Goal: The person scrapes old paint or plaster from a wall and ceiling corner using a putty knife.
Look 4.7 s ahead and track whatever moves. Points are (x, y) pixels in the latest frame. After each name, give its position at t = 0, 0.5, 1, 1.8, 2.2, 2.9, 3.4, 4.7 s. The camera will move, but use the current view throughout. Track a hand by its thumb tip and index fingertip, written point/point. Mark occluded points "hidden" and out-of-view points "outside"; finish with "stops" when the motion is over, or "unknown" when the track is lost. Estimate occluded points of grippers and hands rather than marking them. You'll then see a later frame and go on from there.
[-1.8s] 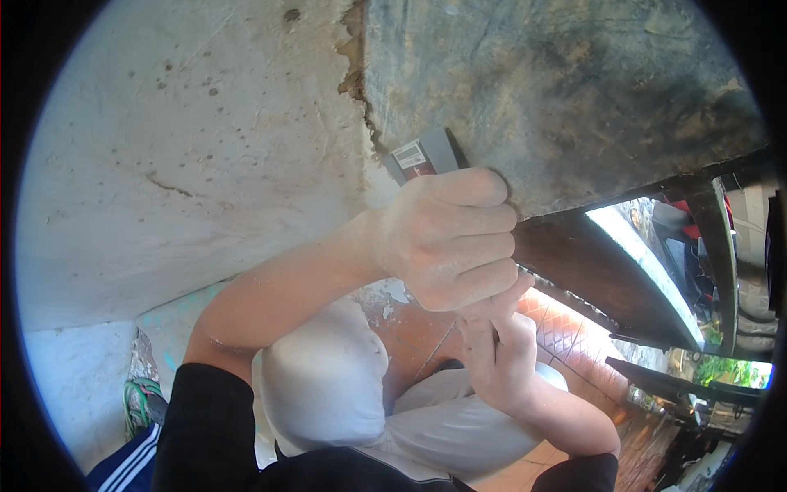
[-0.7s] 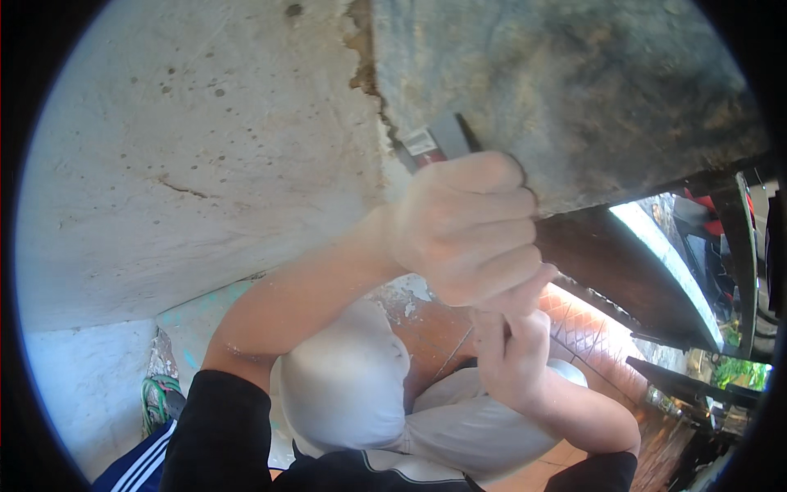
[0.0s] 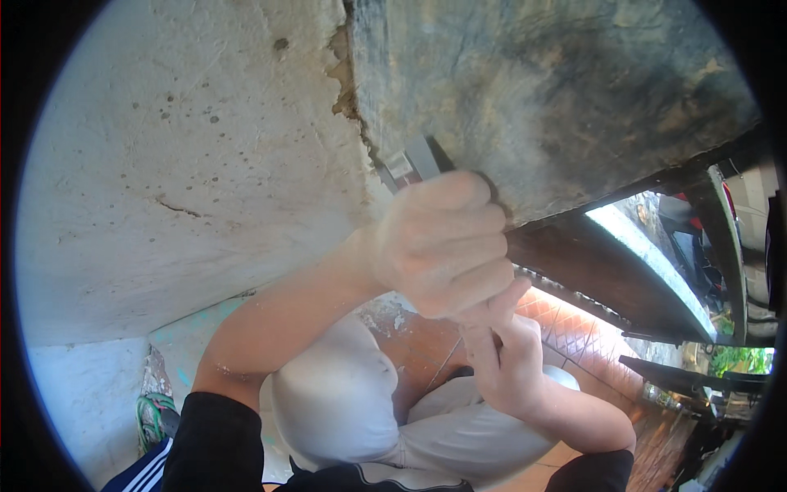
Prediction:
putty knife with red label and yellow handle: (413, 175) (412, 172) (429, 181) (426, 173) (448, 177) (513, 232) (505, 230) (490, 215)
left hand: (515, 263)/(456, 271) (512, 252)/(457, 266) (522, 265)/(469, 273) (520, 256)/(472, 262) (541, 261)/(492, 262) (562, 318)/(540, 310) (561, 317)/(537, 308) (553, 300)/(537, 288)
right hand: (472, 322)/(461, 307) (465, 311)/(458, 305) (474, 316)/(467, 296) (485, 313)/(474, 316) (501, 311)/(506, 334) (554, 329)/(552, 367) (551, 325)/(547, 358) (544, 306)/(541, 338)

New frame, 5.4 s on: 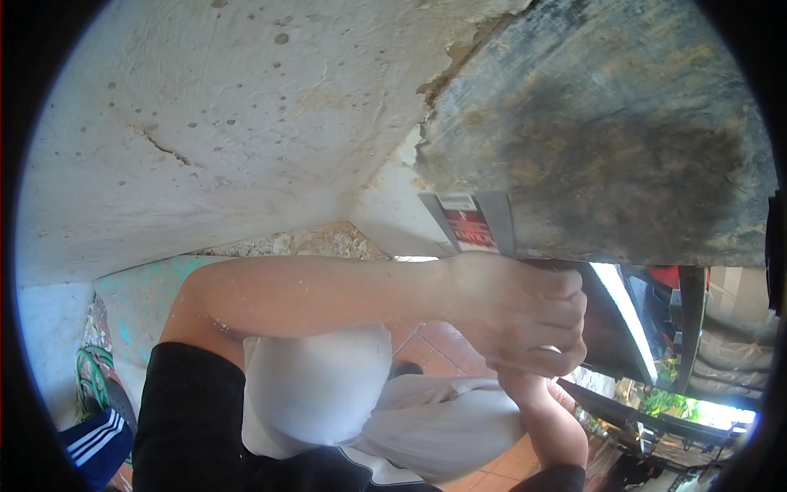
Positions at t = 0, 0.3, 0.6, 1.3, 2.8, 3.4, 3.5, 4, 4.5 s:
putty knife with red label and yellow handle: (472, 232) (473, 236) (472, 230) (454, 216) (441, 294) (444, 315) (430, 313) (434, 310) (437, 305)
left hand: (547, 345)/(569, 335) (532, 345)/(558, 343) (535, 350)/(554, 348) (531, 327)/(542, 326) (423, 246)/(444, 208) (314, 279)/(318, 255) (305, 285)/(295, 248) (328, 274)/(299, 229) (355, 266)/(335, 224)
right hand: (511, 339)/(512, 324) (502, 341)/(516, 308) (493, 346)/(492, 328) (494, 316)/(483, 312) (467, 329)/(460, 302) (480, 347)/(465, 326) (476, 349)/(462, 328) (482, 347)/(469, 329) (482, 339)/(473, 325)

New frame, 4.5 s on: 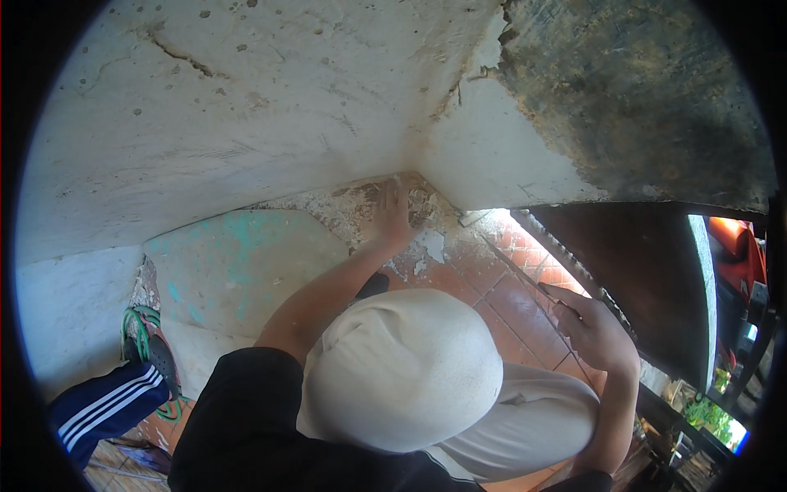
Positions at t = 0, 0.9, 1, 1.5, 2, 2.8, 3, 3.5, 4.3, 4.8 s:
putty knife with red label and yellow handle: (514, 267) (514, 261) (513, 261) (515, 256) (499, 270) (473, 272) (437, 234) (428, 205) (433, 229) (427, 207)
pale blue-white paint flake: (432, 245) (432, 245) (432, 245) (432, 245) (432, 245) (438, 220) hidden hidden hidden hidden
left hand: (426, 222)/(405, 176) (419, 242)/(423, 210) (404, 250)/(406, 223) (392, 258)/(391, 237) (406, 238)/(407, 217) (411, 266)/(423, 255) (375, 247)/(384, 234) (382, 209)/(386, 189) (398, 199)/(399, 188) (380, 211)/(382, 195)
right hand: (559, 311)/(550, 293) (558, 302)/(546, 280) (558, 303)/(546, 280) (559, 296)/(547, 273) (541, 301)/(533, 287) (503, 303)/(498, 286) (463, 274)/(461, 260) (451, 227)/(453, 226) (463, 252)/(455, 240) (447, 228)/(455, 232)

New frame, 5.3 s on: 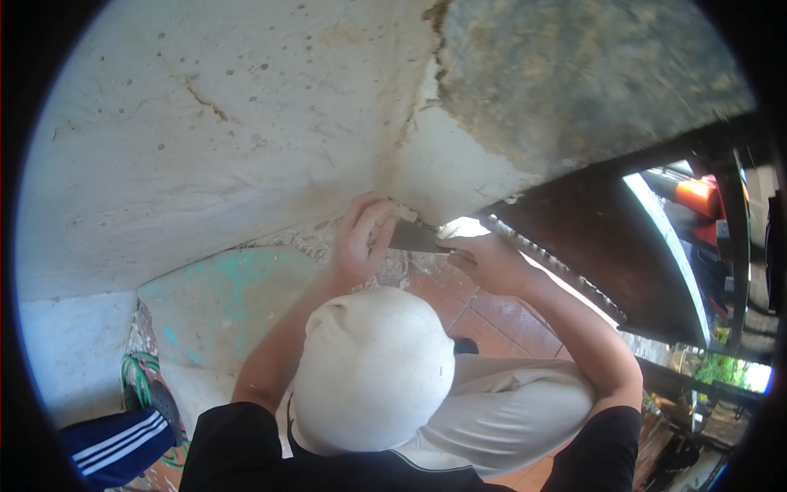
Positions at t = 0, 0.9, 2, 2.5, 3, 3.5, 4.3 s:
putty knife with red label and yellow handle: (421, 240) (576, 43) (499, 82) (499, 78) (498, 74) (502, 81) (478, 87)
left hand: (387, 222)/(391, 202) (653, 245)/(686, 220) (594, 215)/(549, 206) (595, 206)/(565, 201) (553, 203)/(566, 195) (542, 220)/(570, 212) (584, 205)/(542, 211)
right hand: (454, 261)/(442, 242) (606, 262)/(589, 253) (544, 240)/(526, 279) (551, 235)/(538, 291) (550, 254)/(540, 234) (545, 268)/(526, 254) (521, 260)/(499, 261)

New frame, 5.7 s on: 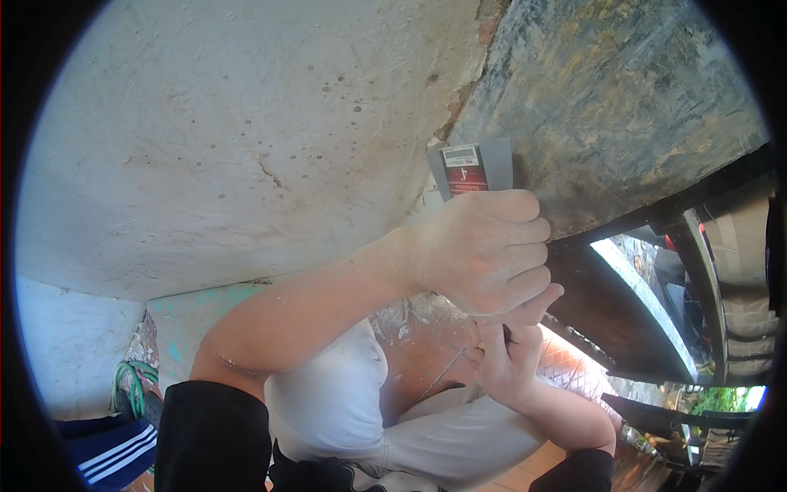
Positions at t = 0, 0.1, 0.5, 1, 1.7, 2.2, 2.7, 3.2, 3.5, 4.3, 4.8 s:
putty knife with red label and yellow handle: (470, 180) (468, 186) (446, 198) (452, 195) (422, 294) (415, 319) (416, 313) (416, 308) (415, 305) (410, 300) (409, 300)
left hand: (537, 276)/(503, 276) (529, 277)/(498, 277) (509, 271)/(481, 272) (513, 280)/(485, 279) (434, 272)/(425, 268) (399, 173)/(441, 126) (401, 162)/(418, 147) (392, 158)/(420, 144) (391, 172)/(414, 165) (369, 254)/(387, 247) (363, 267)/(374, 257)
right hand: (481, 314)/(470, 306) (474, 311)/(467, 300) (469, 307)/(460, 321) (464, 312)/(457, 327) (440, 308)/(435, 294) (438, 339)/(427, 324) (450, 336)/(437, 322) (450, 331)/(437, 321) (446, 325)/(437, 316) stops

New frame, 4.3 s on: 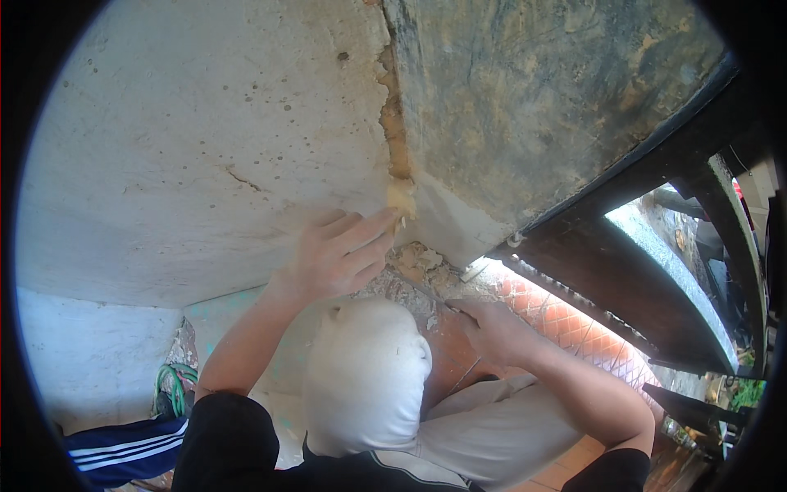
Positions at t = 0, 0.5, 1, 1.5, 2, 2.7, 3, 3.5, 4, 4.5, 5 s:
putty knife with red label and yellow handle: (424, 290) (424, 291) (425, 297) (428, 303) (445, 306) (454, 316) (456, 318) (474, 284) (524, 244) (548, 236) (541, 237)
large cream strip of peeled paint: hidden hidden hidden hidden (393, 251) (412, 250) (426, 273) hidden hidden hidden hidden
left hand: (369, 245)/(384, 237) (374, 259)/(383, 248) (384, 272)/(394, 264) (371, 276)/(373, 268) (370, 247)/(369, 243) (368, 231)/(368, 227) (382, 268)/(384, 240) (447, 274)/(460, 259) (542, 340)/(556, 336) (580, 322)/(563, 312) (585, 312)/(560, 305)
right hand: (461, 315)/(453, 308) (460, 315)/(454, 307) (462, 320)/(454, 313) (465, 324)/(460, 316) (487, 327)/(477, 316) (493, 333)/(487, 330) (496, 330)/(492, 331) (498, 307)/(490, 288) (547, 353)/(539, 324) (556, 350)/(553, 379) (570, 338)/(563, 362)

